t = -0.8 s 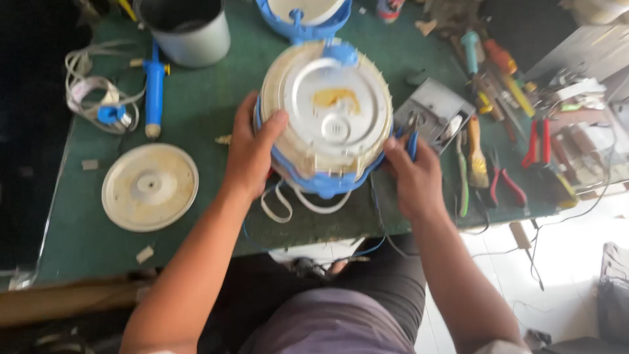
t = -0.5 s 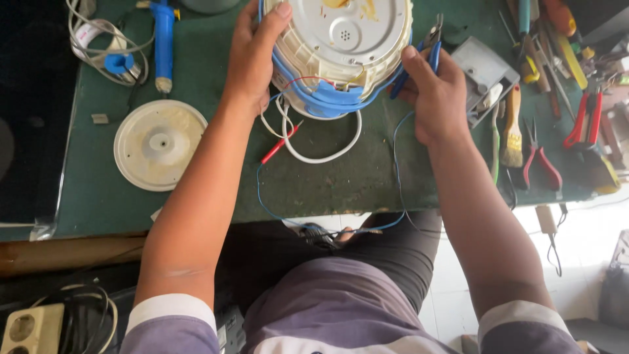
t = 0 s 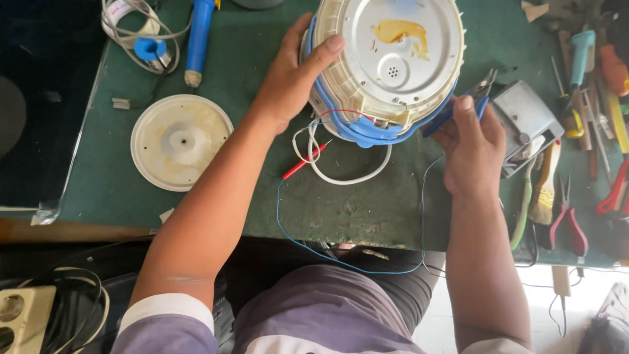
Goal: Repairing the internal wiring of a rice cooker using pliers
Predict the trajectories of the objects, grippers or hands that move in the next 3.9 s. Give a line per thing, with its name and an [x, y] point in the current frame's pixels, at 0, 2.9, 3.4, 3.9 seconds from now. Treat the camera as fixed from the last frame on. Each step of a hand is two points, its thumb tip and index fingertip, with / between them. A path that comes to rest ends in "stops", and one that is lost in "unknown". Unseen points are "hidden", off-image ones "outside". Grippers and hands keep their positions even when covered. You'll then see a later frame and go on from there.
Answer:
blue and white rice cooker: [385, 59] [580, 56] stops
blue-handled cutting pliers: [466, 102] [425, 77] [420, 78] [415, 89]
right hand: [466, 98]/[453, 103] [413, 88]/[416, 61] [411, 99]/[412, 79] [424, 117]/[405, 92]

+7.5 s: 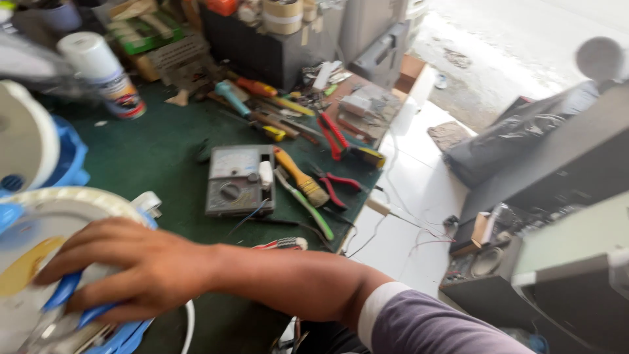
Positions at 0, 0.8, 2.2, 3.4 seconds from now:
blue-handled cutting pliers: [67, 309] [71, 275] [83, 283] [75, 319]
thin wires with cream sleeves: hidden [6, 350] outside outside
left hand: [62, 316]/[58, 306] outside outside outside
right hand: [95, 327]/[65, 308] [39, 302]/[51, 287] [61, 325]/[66, 292] outside/[66, 327]

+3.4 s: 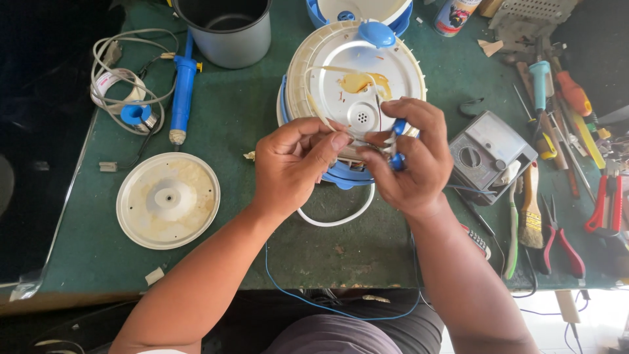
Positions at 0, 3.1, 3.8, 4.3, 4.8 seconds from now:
blue-handled cutting pliers: [395, 144] [382, 146] [374, 145] [377, 133] [373, 137]
right hand: [357, 146]/[379, 141] [387, 162]/[388, 138] [378, 174]/[367, 146] [357, 138]/[374, 145] [353, 142]/[368, 146]

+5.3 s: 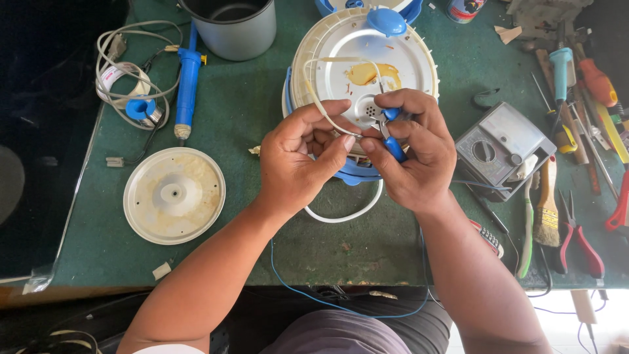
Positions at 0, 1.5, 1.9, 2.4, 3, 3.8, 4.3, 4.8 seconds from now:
thin wires with cream sleeves: [324, 112] [318, 108] [316, 109] [324, 95] [329, 95] hidden hidden hidden
left hand: [350, 140]/[347, 106] [346, 139]/[340, 116] [348, 139]/[335, 127] [345, 133]/[349, 130] [345, 144]/[344, 139] unknown
right hand: [366, 136]/[380, 139] [364, 139]/[382, 141] [367, 139]/[381, 139] [373, 136]/[385, 139] [365, 136]/[381, 139] [386, 157]/[377, 131] [384, 160]/[374, 136] [384, 162]/[377, 141]

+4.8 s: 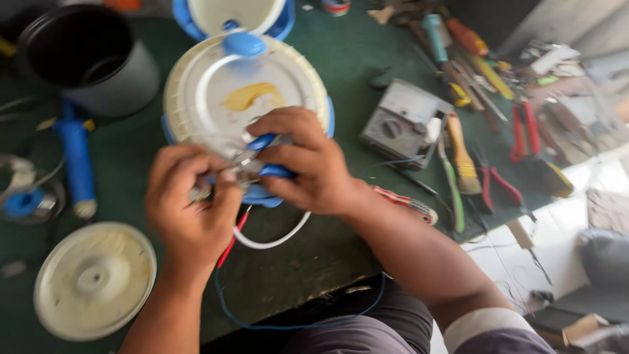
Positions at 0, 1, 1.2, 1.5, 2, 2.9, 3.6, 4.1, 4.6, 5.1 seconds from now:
blue-handled cutting pliers: [255, 160] [274, 147] [274, 148] [279, 145] [282, 147] [264, 167] [276, 150] [270, 154] stops
thin wires with cream sleeves: hidden [181, 131] [178, 131] [180, 128] [188, 129] [181, 173] [165, 142] [171, 134] [168, 135] [174, 148]
left hand: [221, 172]/[223, 172] [222, 170]/[222, 165] [219, 173]/[219, 168] [217, 173]/[223, 171] [226, 174]/[230, 173] [214, 173]/[222, 159] [211, 167]/[210, 160] [213, 167]/[211, 162] [208, 167]/[210, 162] [212, 166]/[214, 152]
right hand: [265, 183]/[259, 162] [256, 158]/[273, 157] [255, 156]/[270, 156] [256, 159]/[261, 150] [258, 160]/[265, 150] [245, 172]/[268, 170] [263, 164]/[285, 154] [250, 165]/[267, 155] [249, 164]/[270, 157] [250, 164]/[264, 154]

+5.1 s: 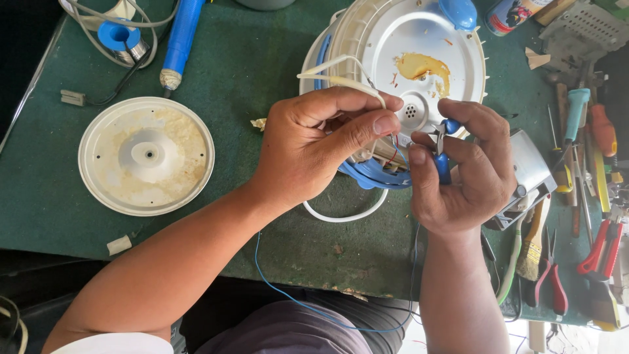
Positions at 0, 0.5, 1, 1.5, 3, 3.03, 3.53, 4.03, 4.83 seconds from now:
blue-handled cutting pliers: [443, 146] [442, 145] [440, 157] [455, 150] [537, 141] [537, 145] [514, 151] [458, 190] [476, 186]
thin wires with cream sleeves: [349, 81] [349, 82] [345, 103] [358, 86] [334, 69] [333, 69] [336, 83] [340, 115] [356, 58]
left hand: [389, 126]/[391, 111] [386, 118]/[392, 117] [395, 134]/[394, 119] [401, 141]/[386, 140] [385, 105]/[365, 80] [383, 104]/[369, 78] [381, 115]/[382, 106] [400, 150]/[400, 128] [375, 125]/[365, 100]
right hand: [419, 146]/[425, 141] [419, 146]/[425, 144] [398, 164]/[418, 147] [423, 154]/[419, 144] [467, 146]/[528, 137] [461, 142]/[534, 138] [491, 175]/[504, 122] [403, 160]/[437, 161] [443, 188]/[453, 156]

